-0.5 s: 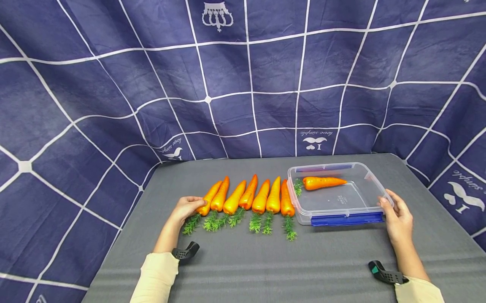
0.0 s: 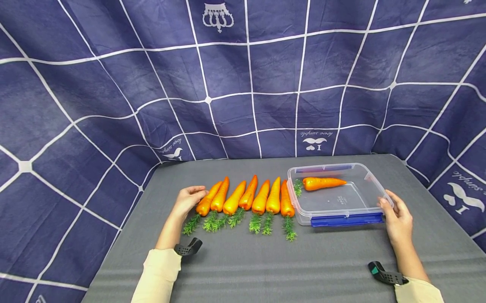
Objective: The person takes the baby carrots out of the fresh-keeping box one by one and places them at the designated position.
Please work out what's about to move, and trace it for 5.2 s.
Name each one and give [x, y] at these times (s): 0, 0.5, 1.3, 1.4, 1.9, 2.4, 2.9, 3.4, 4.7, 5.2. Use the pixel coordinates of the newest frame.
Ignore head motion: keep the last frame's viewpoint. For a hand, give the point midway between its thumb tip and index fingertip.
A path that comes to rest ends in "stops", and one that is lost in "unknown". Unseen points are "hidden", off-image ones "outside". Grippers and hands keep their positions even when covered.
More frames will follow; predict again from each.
orange toy carrot with green leaves: [320, 183] [320, 183] [320, 183] [320, 183] [320, 183] [320, 183] [320, 183] [325, 182] [330, 182] [332, 181]
left hand: [202, 192] [219, 185] [262, 177] [266, 176] [291, 175] [310, 174] [323, 180] [318, 182] [325, 187] [327, 187]

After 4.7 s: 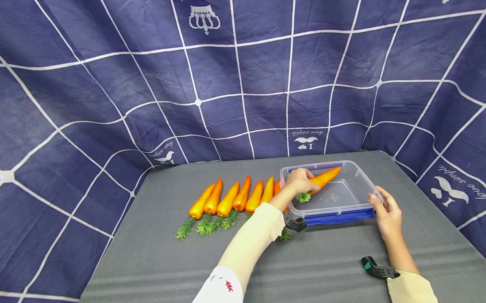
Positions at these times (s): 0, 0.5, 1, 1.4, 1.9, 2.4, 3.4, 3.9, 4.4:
orange toy carrot with green leaves: [321, 180] [323, 180] [320, 178] [314, 176] [296, 176] [282, 177] [256, 182] [241, 183] hidden
left hand: [316, 185] [318, 185] [316, 184] [309, 183] [291, 183] [277, 184] [250, 190] [234, 192] unknown

